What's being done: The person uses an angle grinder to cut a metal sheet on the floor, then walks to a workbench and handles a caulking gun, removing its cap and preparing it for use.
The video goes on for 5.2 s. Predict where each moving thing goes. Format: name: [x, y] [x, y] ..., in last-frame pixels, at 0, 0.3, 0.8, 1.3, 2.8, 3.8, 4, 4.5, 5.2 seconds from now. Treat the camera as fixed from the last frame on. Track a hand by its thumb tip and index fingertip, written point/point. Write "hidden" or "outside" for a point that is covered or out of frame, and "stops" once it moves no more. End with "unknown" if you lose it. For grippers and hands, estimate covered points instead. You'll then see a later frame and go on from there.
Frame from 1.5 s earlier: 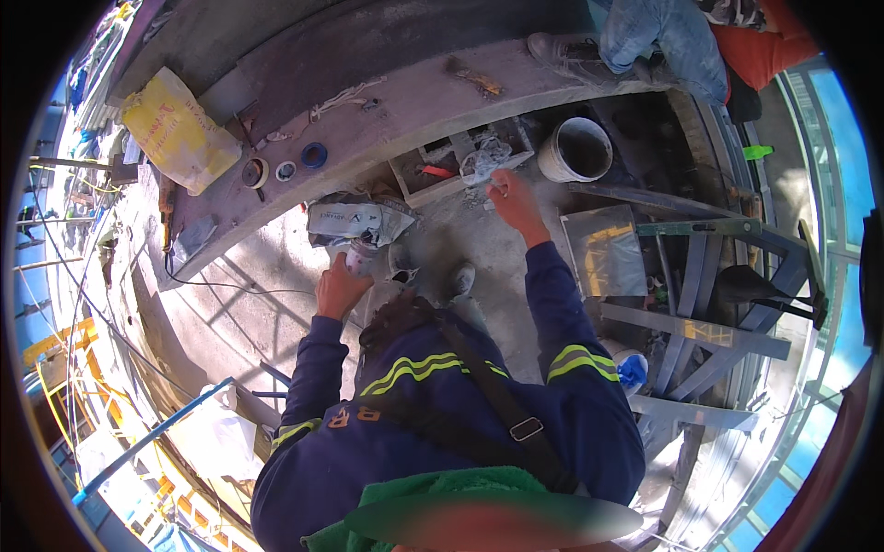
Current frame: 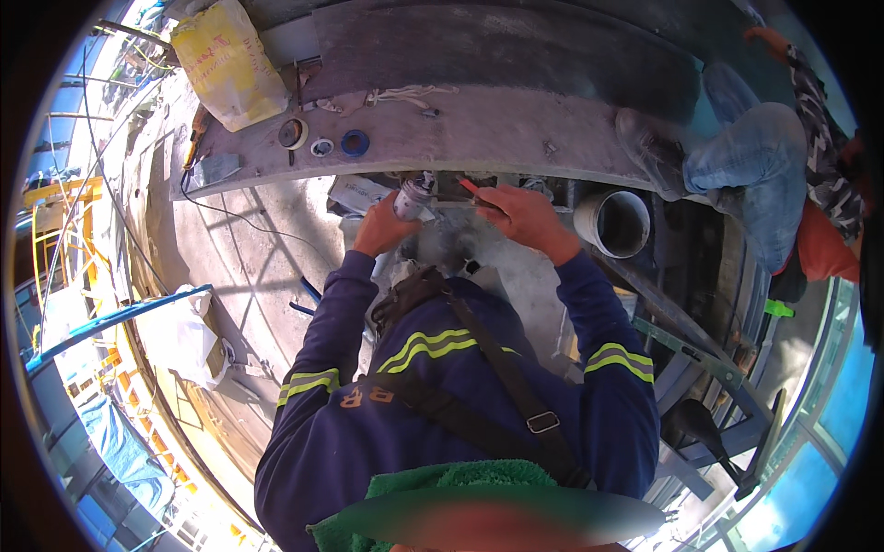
small white angle grinder: [413, 197] [420, 207] [404, 206] [372, 200] [443, 147] [436, 151] [435, 152] [442, 164] [439, 159]
wooden-handled paintbrush: [486, 204] [474, 202] [446, 198] [417, 205] [478, 152] [474, 177] [462, 154] [474, 163] [469, 163]
left hand: [419, 224]/[404, 197] [423, 237]/[410, 212] [409, 239]/[399, 217] [387, 225]/[376, 209] [453, 177]/[430, 164] [445, 179]/[424, 163] [443, 177]/[419, 162] [443, 191]/[431, 170] [443, 187]/[419, 166]
right hand: [483, 214]/[481, 198] [486, 207]/[479, 191] [462, 197]/[454, 179] [428, 213]/[427, 198] [485, 170]/[490, 164] [476, 173]/[478, 164] [471, 172]/[477, 165] [488, 175]/[488, 162] [469, 175]/[479, 170]

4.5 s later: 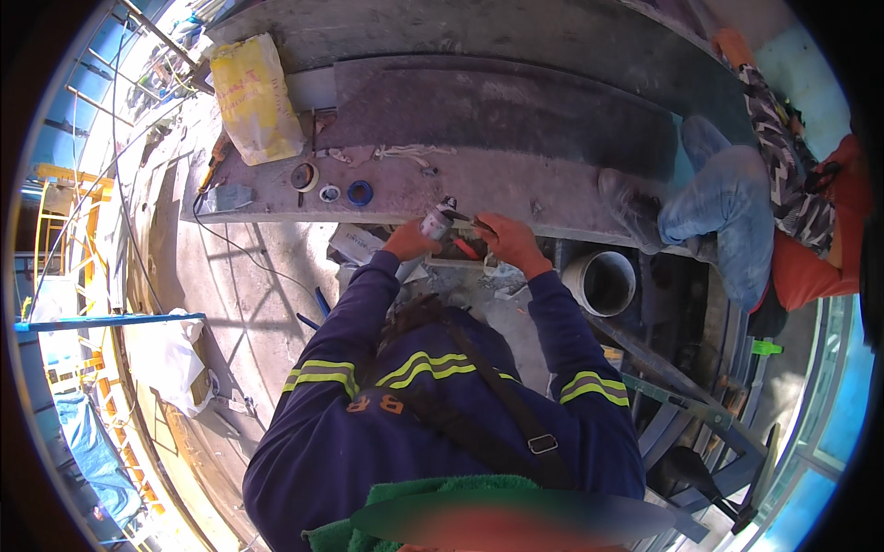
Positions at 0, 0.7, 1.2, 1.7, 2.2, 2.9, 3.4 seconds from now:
small white angle grinder: [438, 221] [435, 215] [434, 215] [433, 215] [424, 205] [405, 207] [364, 226]
wooden-handled paintbrush: [466, 218] [462, 218] [454, 212] [460, 218] [498, 194] [503, 204] hidden
left hand: [437, 246]/[427, 225] [437, 241]/[417, 221] [435, 240]/[419, 216] [432, 239]/[414, 213] [428, 233]/[409, 209] [415, 234]/[393, 210] [381, 254]/[361, 241]
right hand: [478, 231]/[479, 219] [462, 231]/[471, 227] [463, 230]/[471, 224] [459, 228]/[468, 222] [503, 208]/[512, 195] [421, 196]/[425, 189] [368, 211]/[377, 205]

